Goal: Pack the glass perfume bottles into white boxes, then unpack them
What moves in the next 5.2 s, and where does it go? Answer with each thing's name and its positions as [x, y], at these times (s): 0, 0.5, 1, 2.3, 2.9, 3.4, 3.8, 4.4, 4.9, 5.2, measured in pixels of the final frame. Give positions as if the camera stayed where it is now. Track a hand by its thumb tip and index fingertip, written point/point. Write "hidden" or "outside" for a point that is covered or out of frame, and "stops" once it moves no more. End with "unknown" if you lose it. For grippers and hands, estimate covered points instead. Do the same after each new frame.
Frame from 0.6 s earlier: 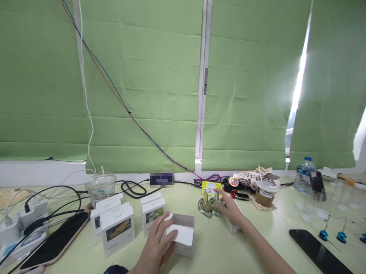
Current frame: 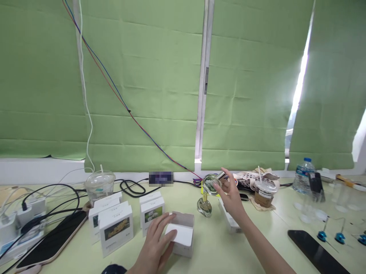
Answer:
glass perfume bottle with silver cap: [212, 184] [179, 211] [180, 216] [181, 221] [179, 228] [181, 227] hidden hidden hidden hidden
left hand: [166, 235]/[178, 231] [167, 237]/[177, 234] [176, 236]/[165, 208] [183, 240]/[182, 232] [183, 241]/[181, 232] [182, 239]/[177, 221] [176, 238]/[169, 224] [175, 241]/[176, 229] stops
right hand: [216, 184]/[220, 170] [186, 215]/[185, 194] [188, 218]/[183, 196] [187, 226]/[180, 215] [186, 230]/[179, 232] [194, 229]/[186, 210] [192, 227]/[184, 213] [192, 229]/[186, 218] [193, 223]/[187, 219] [202, 232]/[185, 218]

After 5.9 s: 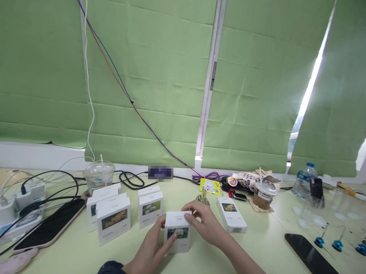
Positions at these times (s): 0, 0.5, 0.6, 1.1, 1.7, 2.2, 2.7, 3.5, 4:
white box with white flower picture: [177, 233] [178, 233] [178, 233] [178, 233] [177, 233] [178, 233] [175, 227] [160, 213] [161, 211]
left hand: [173, 233]/[175, 219] [174, 232]/[174, 218] [174, 233]/[174, 218] [171, 231]/[165, 212] [172, 233]/[170, 217] [174, 237]/[176, 220] [170, 231]/[173, 215] [155, 214]/[162, 203] [156, 213]/[162, 202]
right hand: [186, 214]/[181, 214] [185, 214]/[180, 215] [184, 214]/[180, 216] [183, 213]/[180, 217] [185, 215]/[186, 215] [187, 215]/[186, 214] [227, 188]/[227, 189] unknown

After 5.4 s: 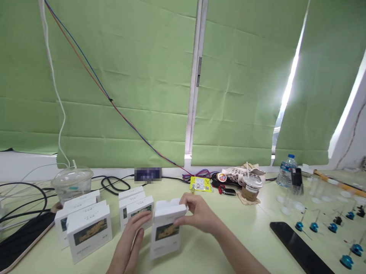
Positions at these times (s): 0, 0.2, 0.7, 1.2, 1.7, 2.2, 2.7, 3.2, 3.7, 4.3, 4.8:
glass perfume bottle with gold cap: [192, 193] [192, 193] [192, 193] [192, 193] [192, 193] [189, 204] [188, 202] [123, 231] [132, 221] [131, 233] [139, 235]
white box with yellow flower picture: [167, 229] [158, 243] [158, 243] [160, 238] [159, 235] [156, 247] [160, 246] [160, 254] [160, 247] [160, 253] [160, 254]
left hand: [142, 230]/[151, 217] [135, 234]/[145, 215] [141, 270]/[157, 254] [154, 242]/[159, 226] [152, 234]/[154, 217] [150, 229]/[153, 218] [153, 252]/[153, 225] [154, 256]/[151, 225] [155, 257]/[150, 222] [156, 266]/[151, 224] [166, 254]/[163, 221]
right hand: [173, 228]/[185, 213] [160, 246]/[175, 227] [169, 248]/[175, 235] [181, 224]/[179, 226] [192, 204]/[197, 185] [191, 209]/[193, 190] [193, 205]/[195, 188] [164, 229]/[173, 197] [171, 219]/[182, 189] [167, 239]/[169, 205] [167, 243]/[166, 209]

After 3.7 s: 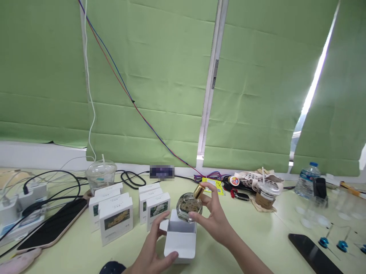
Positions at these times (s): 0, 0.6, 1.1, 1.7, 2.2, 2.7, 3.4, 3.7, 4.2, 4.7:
glass perfume bottle with gold cap: hidden [187, 215] [184, 220] [184, 225] [186, 231] [182, 234] hidden hidden hidden hidden
left hand: [174, 249]/[168, 215] [175, 257]/[169, 217] [184, 247]/[179, 216] [184, 245]/[184, 236] [184, 245]/[185, 235] [186, 244]/[185, 235] [176, 246]/[176, 236] [180, 241]/[181, 228] stops
right hand: [190, 215]/[200, 187] [187, 232]/[189, 201] [185, 237]/[185, 205] [192, 239]/[182, 216] [192, 230]/[182, 232] [196, 232]/[184, 223] [196, 239]/[186, 228] [194, 235]/[186, 223] [188, 222]/[184, 225] [187, 220]/[184, 224]

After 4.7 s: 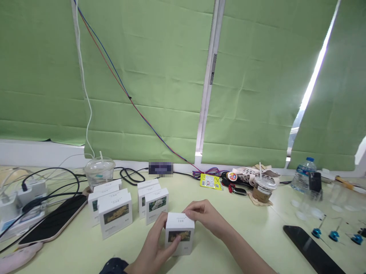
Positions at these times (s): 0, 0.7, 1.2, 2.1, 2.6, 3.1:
white box with yellow flower picture: [179, 234] [179, 234] [179, 234] [179, 235] [178, 235] [175, 227]
left hand: [178, 234]/[178, 220] [177, 233]/[172, 219] [176, 231]/[170, 216] [175, 233]/[171, 213] [176, 237]/[174, 219] [171, 228]/[170, 216]
right hand: [184, 213]/[181, 217] [185, 215]/[184, 218] [185, 214]/[183, 217] [183, 217]/[186, 217] [182, 216]/[186, 218] [179, 234]/[181, 216]

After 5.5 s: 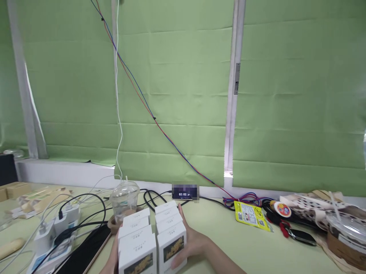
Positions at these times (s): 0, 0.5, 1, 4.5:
white box with yellow flower picture: hidden [171, 246] [195, 244] hidden
white box with yellow flower picture: hidden [138, 251] [167, 246] hidden
white box with green picture: hidden [141, 216] [167, 209] hidden
white box with light green flower picture: hidden [167, 220] [191, 220] hidden
white perfume box: hidden [165, 207] [188, 205] hidden

